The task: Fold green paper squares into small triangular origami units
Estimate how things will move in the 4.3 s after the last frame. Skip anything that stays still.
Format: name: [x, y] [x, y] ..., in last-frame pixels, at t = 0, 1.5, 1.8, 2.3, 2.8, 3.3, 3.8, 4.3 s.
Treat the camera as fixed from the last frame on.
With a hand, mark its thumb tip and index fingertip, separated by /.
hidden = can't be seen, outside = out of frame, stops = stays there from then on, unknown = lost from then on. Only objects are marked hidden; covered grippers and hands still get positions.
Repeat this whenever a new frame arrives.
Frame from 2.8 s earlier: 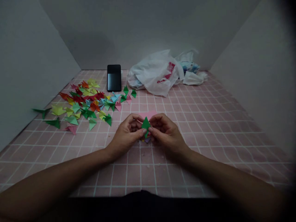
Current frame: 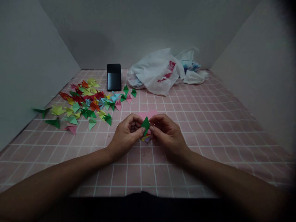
green folded origami paper: [146, 125] [146, 126] [148, 128] [151, 128] [153, 123] [149, 123] [148, 121] [148, 121]
left hand: [148, 130]/[143, 124] [146, 131]/[146, 123] [144, 132]/[149, 127] [141, 129]/[144, 128] [143, 128]/[143, 130] [146, 130]/[143, 133] stops
right hand: [148, 127]/[150, 123] [150, 128]/[149, 125] [148, 128]/[151, 125] [149, 131]/[153, 129] [150, 126]/[151, 124] [148, 125]/[152, 125] [150, 125]/[148, 124] [151, 125]/[149, 127]

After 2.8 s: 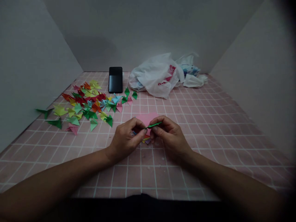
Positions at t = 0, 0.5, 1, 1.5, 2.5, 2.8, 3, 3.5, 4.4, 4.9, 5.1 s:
left hand: [144, 130]/[144, 131] [146, 131]/[144, 134] [148, 129]/[144, 133] [148, 130]/[144, 134] [151, 134]/[147, 137] [150, 130]/[147, 130] [149, 130]/[148, 131] [148, 131]/[147, 132] [146, 130]/[146, 127] stops
right hand: [151, 128]/[152, 125] [149, 127]/[152, 127] [151, 127]/[149, 125] [152, 126]/[150, 129] stops

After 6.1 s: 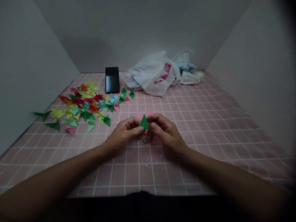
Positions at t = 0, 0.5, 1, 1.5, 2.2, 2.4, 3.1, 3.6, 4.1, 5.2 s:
green folded origami paper: [144, 123] [149, 129] [149, 127] [146, 132] [145, 127] [141, 123] [140, 120] [143, 125] [144, 126] [144, 129]
left hand: [146, 128]/[143, 129] [148, 128]/[145, 136] [150, 133]/[143, 136] [147, 129]/[143, 130] [147, 128]/[143, 128] [144, 124]/[137, 126] [141, 122]/[137, 122] [144, 126]/[141, 125] [142, 127]/[143, 127] [141, 128]/[143, 132]
right hand: [148, 124]/[146, 123] [149, 122]/[153, 126] [150, 121]/[154, 125] [146, 127]/[149, 130] [145, 127]/[148, 130] [148, 120]/[145, 131] [150, 125]/[150, 128] [147, 128]/[146, 129] [147, 125]/[149, 128] [145, 131]/[146, 133]

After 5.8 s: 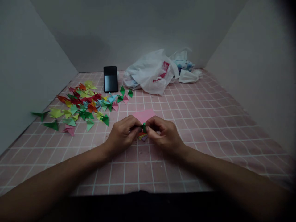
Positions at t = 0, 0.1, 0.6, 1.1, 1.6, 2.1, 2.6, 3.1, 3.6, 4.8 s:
green folded origami paper: [143, 126] [144, 126] [141, 122] [143, 123] [142, 123] [142, 121] [142, 124] [143, 124] [143, 124] [146, 119]
right hand: [146, 128]/[148, 132] [146, 127]/[148, 130] [145, 123]/[150, 125] [145, 125]/[146, 128] [145, 124]/[144, 128] [149, 123]/[149, 126] [145, 126]/[142, 128] [143, 127]/[143, 129] [144, 127]/[143, 128] [150, 120]/[152, 123]

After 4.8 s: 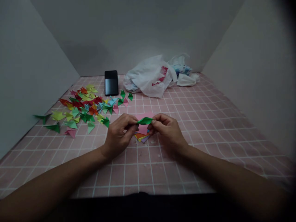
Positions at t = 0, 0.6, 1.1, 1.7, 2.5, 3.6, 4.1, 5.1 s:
green folded origami paper: [145, 121] [145, 126] [143, 128] [144, 134] [142, 135] stops
left hand: [138, 125]/[138, 127] [140, 128]/[142, 131] [140, 127]/[138, 126] [144, 129]/[142, 127] [144, 126]/[142, 130] [144, 128]/[142, 132] stops
right hand: [149, 122]/[152, 125] [144, 125]/[149, 127] [145, 129]/[148, 130] [145, 131]/[150, 134] [142, 127]/[147, 129] [142, 130]/[145, 131] stops

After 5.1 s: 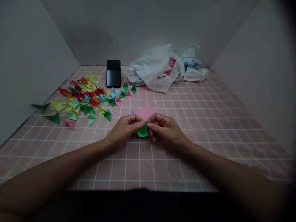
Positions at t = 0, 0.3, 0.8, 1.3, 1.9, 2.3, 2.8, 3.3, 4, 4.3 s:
left hand: [148, 123]/[144, 126] [148, 124]/[144, 128] [148, 128]/[145, 129] [149, 130]/[146, 129] [149, 132]/[145, 131] [149, 129]/[145, 129] [149, 125]/[146, 129] stops

